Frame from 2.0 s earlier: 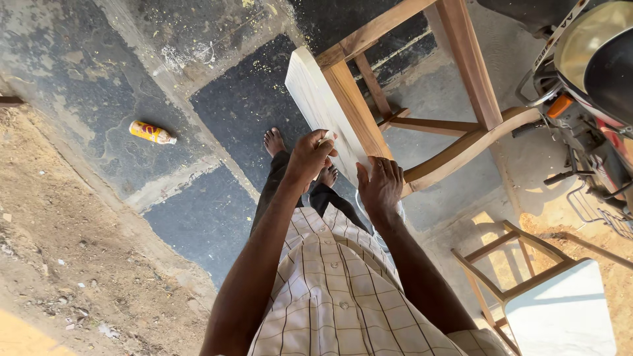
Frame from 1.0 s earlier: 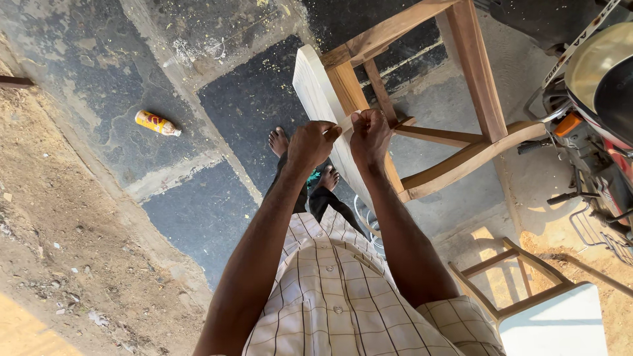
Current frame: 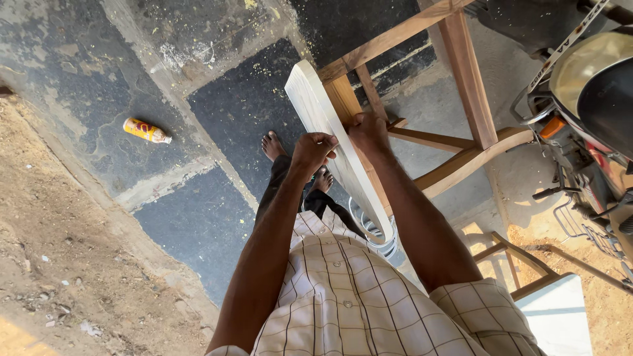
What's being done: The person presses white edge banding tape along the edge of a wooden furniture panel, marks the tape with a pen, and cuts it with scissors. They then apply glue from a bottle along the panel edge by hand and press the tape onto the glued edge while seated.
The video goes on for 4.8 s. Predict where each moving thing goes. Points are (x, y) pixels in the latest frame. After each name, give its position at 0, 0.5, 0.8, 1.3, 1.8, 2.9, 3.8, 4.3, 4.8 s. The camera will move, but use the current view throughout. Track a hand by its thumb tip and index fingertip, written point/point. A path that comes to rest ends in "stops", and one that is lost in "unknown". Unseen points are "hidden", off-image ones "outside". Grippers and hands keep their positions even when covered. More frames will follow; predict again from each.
roll of masking tape: (318, 158) (325, 175) (310, 179) (338, 181) (323, 158) (334, 190) (329, 173) (329, 179) (333, 185)
white edge banding strip: (379, 218) (360, 207) (354, 206) (372, 229) (372, 229) (364, 219) (365, 208) (380, 219) (371, 230)
left hand: (342, 134)/(341, 140) (335, 129)/(339, 137) (322, 149)/(326, 157) (347, 195)/(338, 153) (343, 145)/(339, 151) (346, 142)/(347, 146) (351, 163)/(344, 165) (350, 168)/(346, 173) (353, 160)/(358, 166)
right hand: (350, 122)/(349, 123) (338, 126)/(354, 120) (336, 129)/(352, 121) (347, 178)/(352, 177) (355, 126)/(359, 131) (344, 145)/(359, 147) (364, 151)/(368, 154) (358, 158)/(357, 159) (353, 162)/(365, 161)

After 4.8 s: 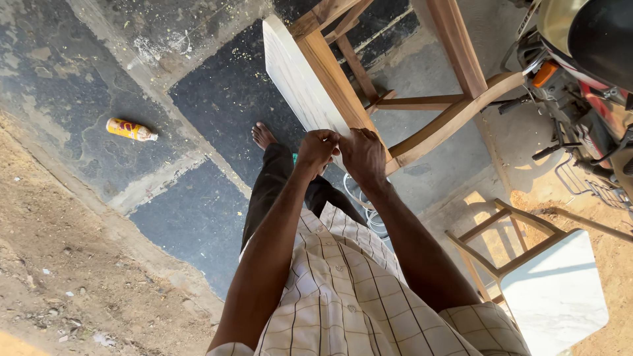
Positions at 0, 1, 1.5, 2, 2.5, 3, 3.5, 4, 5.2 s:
roll of masking tape: (321, 160) (344, 178) (318, 150) (323, 168) (328, 174) (316, 185) (350, 191) (326, 167) (331, 195)
white edge banding strip: (361, 198) (370, 202) (370, 202) (370, 190) (360, 197) (359, 197) (371, 190) (371, 190) (390, 190)
left hand: (339, 132)/(345, 138) (351, 186)/(344, 158) (335, 138)/(334, 148) (340, 150)/(339, 161) (339, 143)/(342, 152) (327, 175)/(326, 154) (360, 196)/(351, 164) (342, 154)/(336, 159) (341, 162)/(343, 171)
right hand: (339, 134)/(351, 132) (355, 172)/(363, 173) (348, 121)/(352, 126) (346, 143)/(345, 145) (338, 145)/(350, 145) (334, 142)/(350, 124) (360, 187)/(362, 188) (353, 138)/(355, 140) (343, 156)/(356, 150)

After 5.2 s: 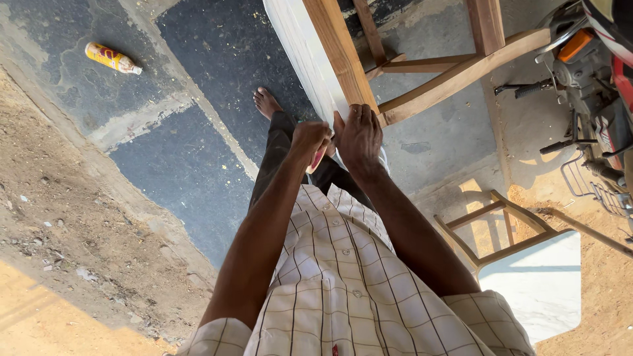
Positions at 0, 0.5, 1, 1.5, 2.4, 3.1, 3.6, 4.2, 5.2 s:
roll of masking tape: (318, 157) (320, 161) (316, 153) (318, 139) (342, 163) (337, 171) (323, 143) (315, 136) (314, 166)
white edge banding strip: (380, 158) (352, 152) (352, 152) (353, 157) (360, 181) (359, 155) (359, 155) (355, 155) (386, 175)
left hand: (335, 123)/(335, 133) (327, 169)/(312, 120) (341, 145)/(332, 146) (340, 131)/(334, 139) (350, 127)/(354, 136) (342, 182)/(331, 130) (348, 134)/(341, 137) (343, 132)/(335, 134) (325, 130)/(327, 133)
right hand: (336, 115)/(352, 111) (347, 157)/(353, 141) (353, 128)/(358, 136) (349, 120)/(350, 125) (354, 124)/(370, 121) (356, 169)/(355, 154) (361, 118)/(365, 122) (355, 112)/(356, 118) (340, 120)/(358, 108)

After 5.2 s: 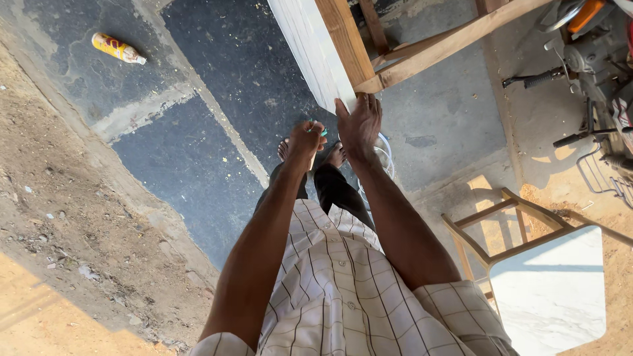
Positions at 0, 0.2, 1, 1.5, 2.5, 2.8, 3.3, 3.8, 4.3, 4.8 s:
roll of masking tape: (312, 153) (320, 149) (313, 125) (308, 113) (317, 105) (315, 142) (305, 94) (316, 97) (372, 141) (384, 161)
white edge banding strip: (381, 143) (355, 130) (355, 130) (355, 130) (351, 121) (349, 110) (381, 117) (381, 117) (408, 124) (409, 144)
left hand: (323, 115)/(326, 120) (328, 152)/(318, 111) (339, 121)/(334, 111) (334, 115)/(330, 112) (333, 110)/(334, 111) (315, 110)/(323, 116) (318, 98)/(299, 67) (326, 96)/(328, 86) (389, 160)/(384, 144) (397, 185)/(395, 168)
right hand: (338, 102)/(356, 89) (374, 133)/(390, 118) (358, 104)/(358, 108) (350, 96)/(350, 104) (337, 117)/(350, 105) (335, 99)/(355, 95) (360, 137)/(396, 103) (399, 128)/(419, 107) (426, 98)/(431, 84) (397, 98)/(393, 105)

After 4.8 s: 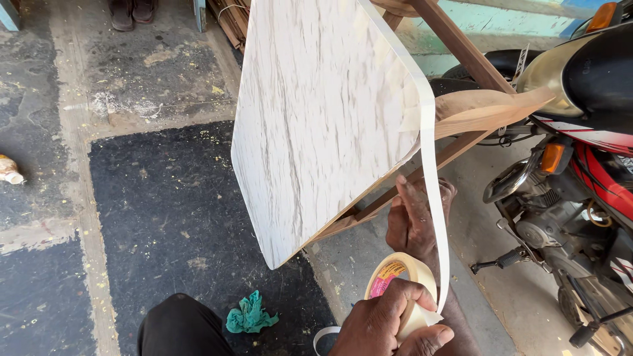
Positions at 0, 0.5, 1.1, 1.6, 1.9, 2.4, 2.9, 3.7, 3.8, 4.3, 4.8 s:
roll of masking tape: (401, 290) (391, 286) (382, 282) (330, 260) (310, 238) (330, 234) (341, 239) (319, 158) (318, 154) (321, 139) hidden
white edge banding strip: (440, 237) (431, 235) (426, 235) (402, 242) (402, 242) (402, 242) (402, 242) (402, 242) (402, 242) (377, 203) (365, 209)
left hand: (439, 326)/(419, 302) (428, 316)/(407, 293) (414, 309)/(396, 285) (350, 263)/(342, 259) (313, 240)/(312, 214) (340, 263)/(331, 176) (358, 276)/(362, 175) (371, 156)/(356, 147) (364, 154)/(349, 149) (363, 163)/(349, 161) (363, 160)/(345, 158)
right hand: (398, 195)/(409, 173) (374, 188)/(395, 159) (361, 193)/(385, 163) (427, 195)/(422, 192) (435, 202)/(419, 207) (430, 219)/(419, 220) (395, 264)/(376, 225) (393, 142)/(391, 145) (391, 141)/(387, 143) (383, 150)/(386, 152) (373, 145)/(372, 149)

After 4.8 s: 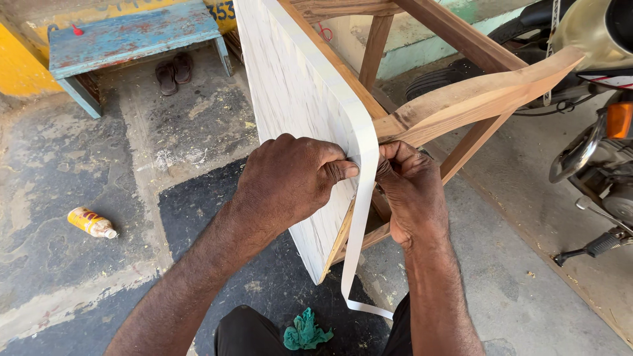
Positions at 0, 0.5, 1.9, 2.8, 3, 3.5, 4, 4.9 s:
roll of masking tape: hidden hidden (312, 160) (279, 188) (274, 192) (235, 249) outside outside
white edge banding strip: (358, 225) (350, 247) (354, 237) (345, 243) (339, 256) (346, 247) (361, 230) (361, 230)
wooden table with white marbled top: (381, 114) (381, 114) (381, 114) (381, 114) (381, 114) (381, 114) (381, 114) (360, 131)
left hand: (354, 174)/(341, 174) (357, 155)/(348, 159) (357, 156)/(338, 161) (336, 137)/(323, 160) (284, 148)/(291, 163) (240, 254)/(218, 229) outside (400, 243)/(374, 179)
right hand: (368, 155)/(369, 158) (366, 163)/(371, 157) (382, 129)/(381, 138) (346, 142)/(347, 146) (336, 125)/(357, 135) (331, 157)/(379, 139) (457, 240)/(460, 233) outside

